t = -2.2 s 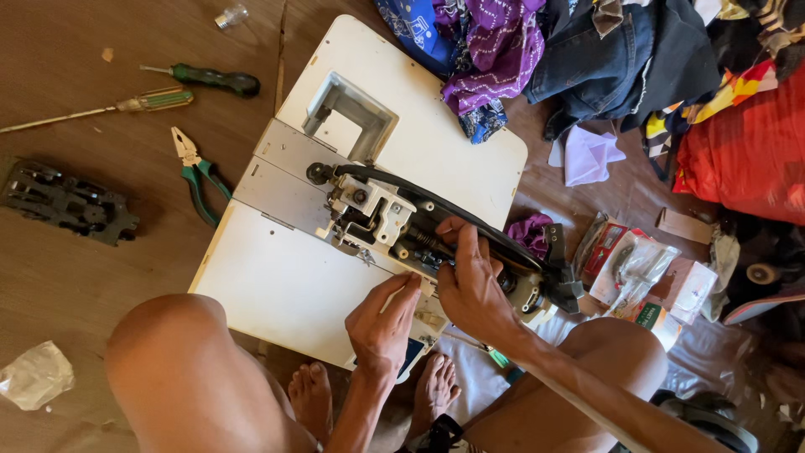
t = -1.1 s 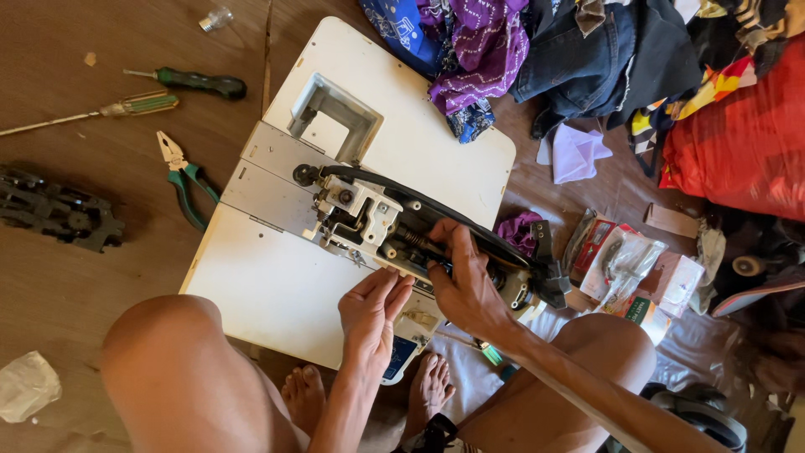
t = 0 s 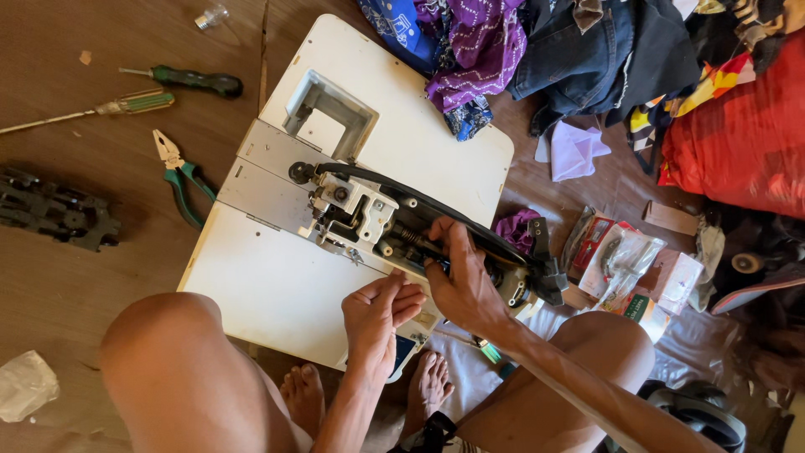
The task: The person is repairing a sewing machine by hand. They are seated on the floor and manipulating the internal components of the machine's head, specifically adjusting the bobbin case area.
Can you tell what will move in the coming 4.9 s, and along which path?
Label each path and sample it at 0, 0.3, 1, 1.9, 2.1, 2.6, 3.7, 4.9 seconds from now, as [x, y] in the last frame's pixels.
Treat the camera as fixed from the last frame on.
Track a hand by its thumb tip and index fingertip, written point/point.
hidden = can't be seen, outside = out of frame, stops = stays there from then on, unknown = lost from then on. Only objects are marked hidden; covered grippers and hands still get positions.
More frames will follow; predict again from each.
left hand: [403, 273]/[412, 277] [402, 272]/[411, 283] [404, 273]/[411, 286] [413, 275]/[412, 285] [411, 276]/[411, 286] [418, 282]/[418, 286] [399, 279]/[402, 271] [425, 290]/[407, 275]
right hand: [436, 266]/[434, 243] [437, 263]/[431, 239] [435, 264]/[431, 237] [429, 268]/[425, 234] [431, 269]/[429, 239] [440, 269]/[433, 238] [456, 269]/[432, 237] [427, 262]/[432, 233]

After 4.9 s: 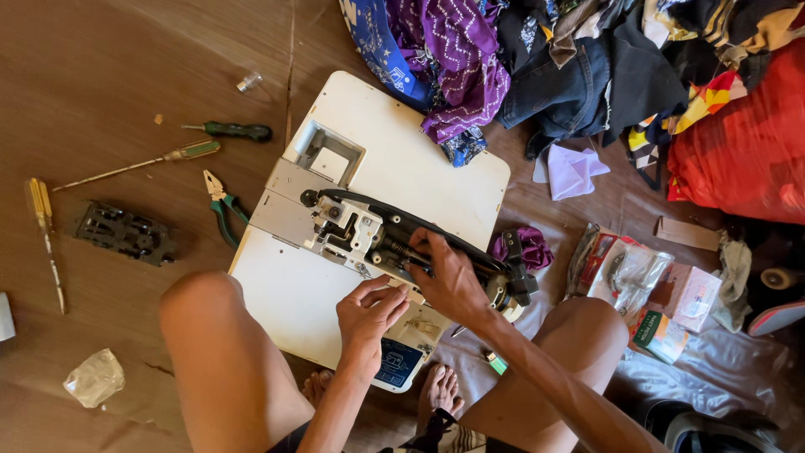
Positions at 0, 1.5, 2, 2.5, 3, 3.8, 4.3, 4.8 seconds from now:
right hand: [407, 266]/[411, 242] [428, 277]/[405, 236] [428, 277]/[407, 239] [416, 274]/[409, 241] [407, 267]/[406, 232] [424, 279]/[403, 240] [403, 263]/[407, 240] [407, 267]/[408, 246]

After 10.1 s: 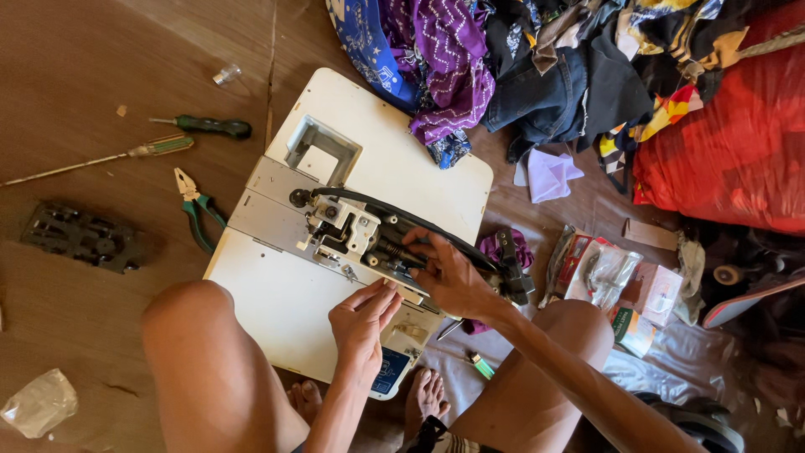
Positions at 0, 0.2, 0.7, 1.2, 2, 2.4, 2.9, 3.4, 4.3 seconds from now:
left hand: [395, 285]/[389, 282] [390, 289]/[387, 282] [390, 287]/[388, 280] [394, 284]/[390, 284] [395, 286]/[388, 282] [394, 291]/[388, 280] [393, 283]/[387, 279] [393, 284]/[388, 281] [394, 301]/[353, 286]

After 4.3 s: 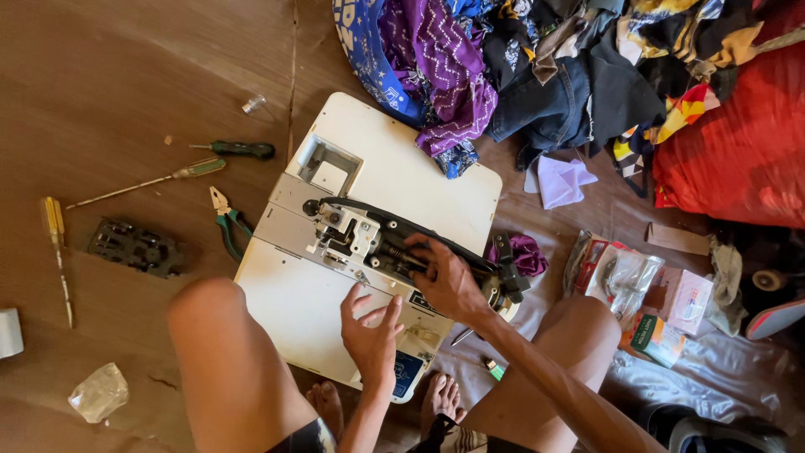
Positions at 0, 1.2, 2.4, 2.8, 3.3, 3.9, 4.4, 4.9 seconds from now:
left hand: [397, 297]/[362, 285] [404, 286]/[400, 285] [407, 279]/[397, 285] [408, 282]/[398, 285] [406, 284]/[398, 281] stops
right hand: [417, 275]/[408, 248] [422, 273]/[421, 240] [406, 268]/[428, 228] [399, 265]/[425, 229] [408, 265]/[424, 229] [412, 262]/[422, 226] stops

